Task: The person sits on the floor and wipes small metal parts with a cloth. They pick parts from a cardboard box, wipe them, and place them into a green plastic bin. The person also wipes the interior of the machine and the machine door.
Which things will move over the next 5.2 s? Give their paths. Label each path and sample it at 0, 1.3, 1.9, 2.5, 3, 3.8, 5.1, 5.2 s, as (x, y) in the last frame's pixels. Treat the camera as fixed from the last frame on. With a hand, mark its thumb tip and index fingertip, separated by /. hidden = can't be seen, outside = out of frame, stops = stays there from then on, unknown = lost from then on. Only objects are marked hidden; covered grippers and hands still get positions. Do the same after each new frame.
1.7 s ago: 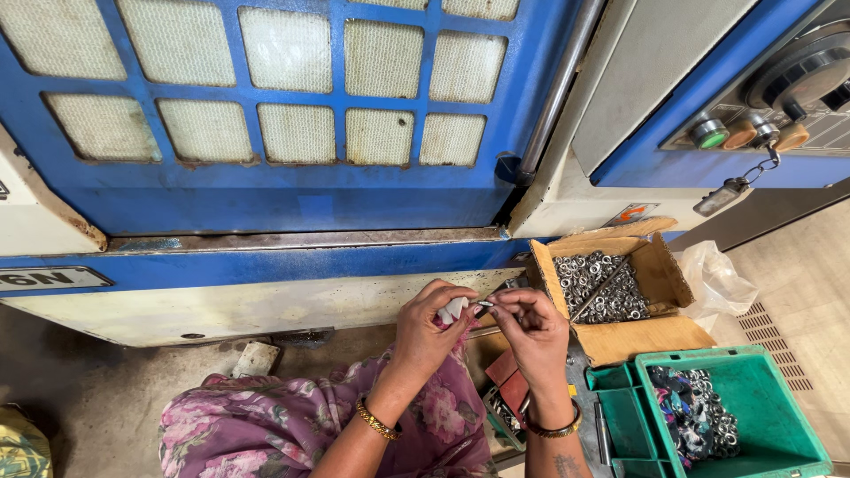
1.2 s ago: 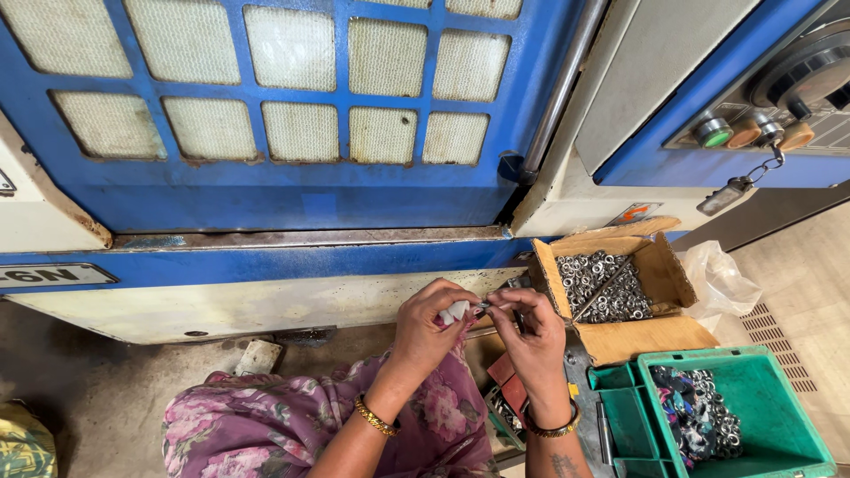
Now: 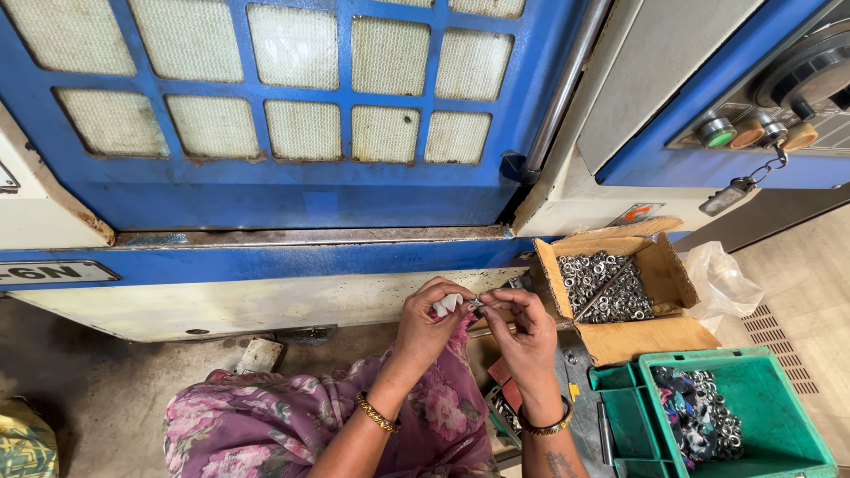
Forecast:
pink and white cloth: (449, 307) (454, 309) (458, 312) (456, 312) (456, 313) (454, 327) (456, 316) (455, 316)
right hand: (486, 311)/(496, 293) (485, 300)/(483, 290) (485, 305)/(485, 283) (483, 306)/(483, 284) (483, 306)/(481, 283) (481, 301)/(479, 282) (473, 297)/(470, 278) (472, 296)/(469, 279)

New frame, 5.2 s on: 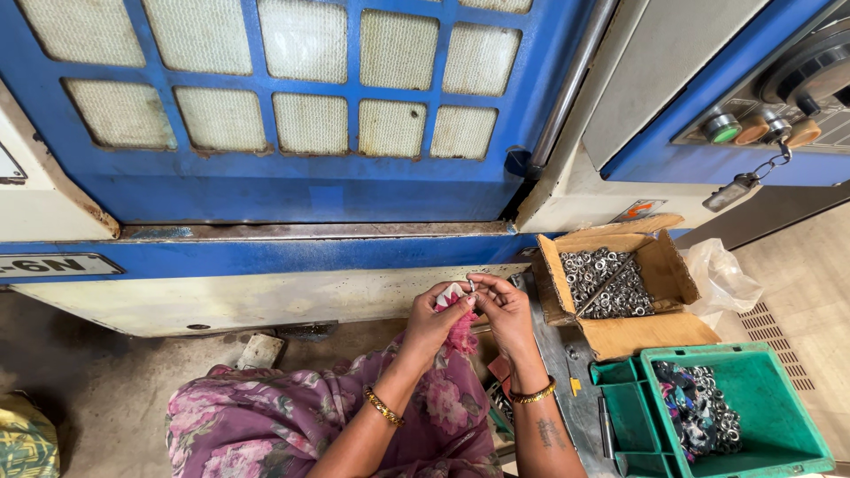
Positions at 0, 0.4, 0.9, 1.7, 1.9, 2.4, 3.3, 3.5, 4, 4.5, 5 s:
pink and white cloth: (457, 313) (454, 313) (453, 291) (532, 179) (530, 179) (529, 181) (523, 186) (514, 187) (488, 185) stops
blue sliding machine door: (309, 89) (309, 89) (309, 89) (299, 61) (295, 58) (292, 54) (283, 53) (271, 52) (236, 48) stops
small metal ring: (471, 285) (470, 286) (486, 276) (551, 270) (553, 268) (548, 263) (560, 256) (553, 256) (536, 248) (526, 245) (525, 243)
left hand: (471, 299)/(472, 291) (470, 299)/(471, 291) (469, 279)/(471, 270) (550, 173)/(521, 137) (544, 173)/(522, 143) (540, 179)/(521, 147) (533, 180)/(514, 150) (526, 179)/(505, 151) (498, 175)/(481, 151) stops
right hand: (474, 294)/(471, 276) (472, 295)/(470, 278) (488, 283)/(489, 266) (552, 278)/(551, 263) (555, 277)/(553, 263) (548, 268)/(549, 258) (555, 268)/(563, 245) (551, 266)/(558, 244) (532, 260)/(539, 236) (529, 254)/(528, 233) (526, 252)/(525, 232)

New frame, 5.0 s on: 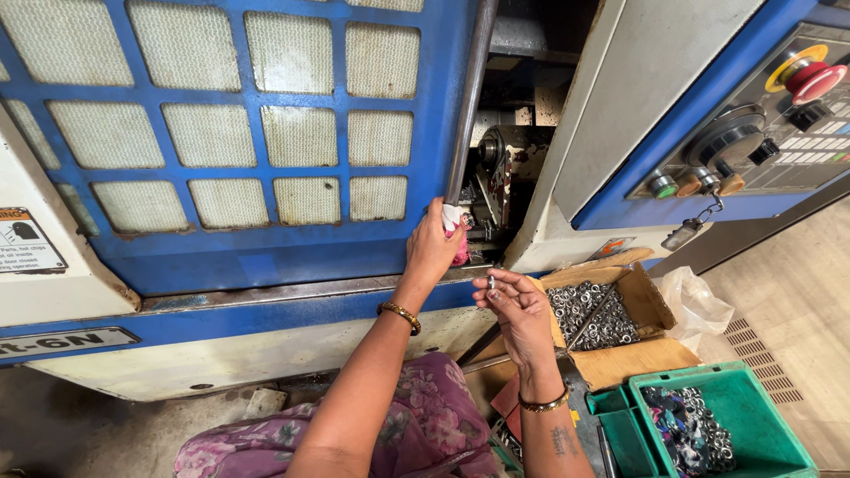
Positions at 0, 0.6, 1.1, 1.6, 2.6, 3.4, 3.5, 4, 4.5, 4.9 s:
pink and white cloth: (456, 230) (455, 229) (453, 231) (441, 232) (443, 228) (443, 233) (443, 232) (440, 232) (432, 232) (432, 233)
blue sliding machine door: (220, 135) (223, 136) (247, 141) (313, 153) (318, 144) (270, 143) (268, 143) (275, 139) (330, 149) (335, 146)
small metal ring: (491, 283) (494, 282) (507, 283) (560, 302) hidden hidden hidden hidden hidden hidden
left hand: (462, 223)/(446, 201) (463, 222)/(444, 201) (462, 218)/(439, 201) (453, 217)/(433, 200) (454, 216)/(437, 197) (455, 219)/(432, 200) (454, 219)/(430, 200) (450, 216)/(432, 200) (442, 216)/(431, 204) (441, 218)/(430, 205)
right hand: (493, 291)/(492, 272) (500, 287)/(493, 272) (512, 290)/(503, 278) (564, 303)/(568, 292) (614, 306)/(611, 304) (561, 301)/(563, 291) (560, 301)/(560, 292) (562, 296)/(561, 288) (610, 295)/(609, 290) (615, 299)/(615, 304)

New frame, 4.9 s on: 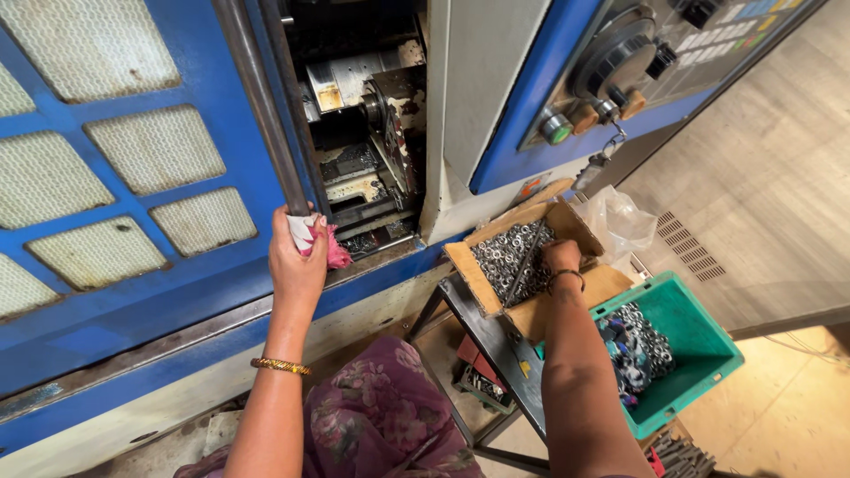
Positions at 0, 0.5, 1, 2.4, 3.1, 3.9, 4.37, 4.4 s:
pink and white cloth: (316, 239) (313, 241) (314, 239) (320, 241) (367, 301) (348, 328) (360, 333) (359, 334)
blue sliding machine door: (130, 175) (119, 176) (118, 172) (47, 186) outside stops
small metal ring: hidden hidden hidden (511, 258) (445, 279) (379, 306) (373, 309) (373, 309)
left hand: (323, 220)/(306, 207) (320, 221)/(303, 208) (320, 221)/(303, 208) (327, 223)/(300, 206) (373, 303)/(382, 275) (373, 326)/(370, 303) (379, 318)/(379, 299) (380, 319)/(379, 299)
right hand: (544, 241)/(545, 246) (533, 238)/(539, 244) (532, 238)/(538, 244) (516, 258)/(517, 246) (448, 279)/(446, 263) (389, 311)/(383, 286) (385, 321)/(377, 311) (386, 321)/(377, 311)

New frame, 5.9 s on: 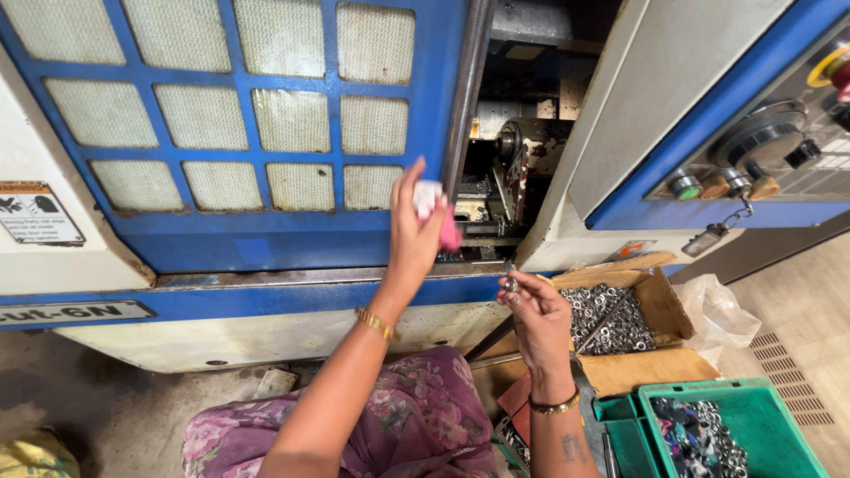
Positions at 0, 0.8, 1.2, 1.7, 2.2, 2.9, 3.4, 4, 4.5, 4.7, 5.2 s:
pink and white cloth: (436, 212) (387, 200) (298, 194) (201, 192) (184, 194) (187, 191) (188, 191) (187, 190) stops
blue sliding machine door: (259, 123) (197, 117) (159, 123) (126, 126) (117, 112) (121, 105) (119, 105) (124, 103) (120, 103) (122, 105) (116, 101)
small metal ring: (510, 283) (476, 269) (410, 264) (330, 210) (274, 144) (277, 134) (274, 135) (281, 132) (281, 149) (279, 142) (268, 130)
left hand: (443, 203)/(424, 160) (393, 176)/(377, 164) (300, 171)/(290, 168) (199, 169)/(185, 173) (183, 177)/(165, 174) (190, 174)/(168, 166) (189, 175)/(165, 168) stops
right hand: (510, 295)/(513, 271) (479, 276)/(476, 260) (411, 269)/(406, 252) (333, 212)/(325, 208) (283, 141)/(279, 140) (280, 132)/(278, 132) (277, 134)/(276, 133) (282, 134)/(282, 127) (288, 155)/(281, 147) (281, 151)/(278, 140) (270, 142)/(269, 131)

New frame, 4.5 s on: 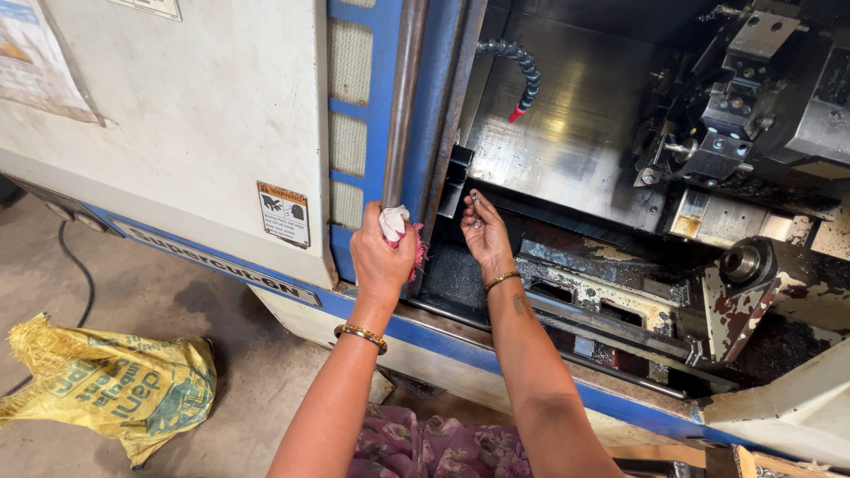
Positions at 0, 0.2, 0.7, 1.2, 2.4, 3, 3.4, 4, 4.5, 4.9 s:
small metal ring: (473, 194) (473, 186) (468, 173) (467, 177) (466, 176) (466, 174) (466, 174) hidden hidden hidden
right hand: (478, 201)/(473, 191) (472, 195)/(472, 183) (466, 184)/(468, 174) (465, 183)/(467, 174) (464, 185)/(466, 176) (464, 183)/(466, 174) (465, 180)/(467, 174) (469, 181)/(471, 169) (467, 179)/(481, 169) (467, 179)/(480, 170)

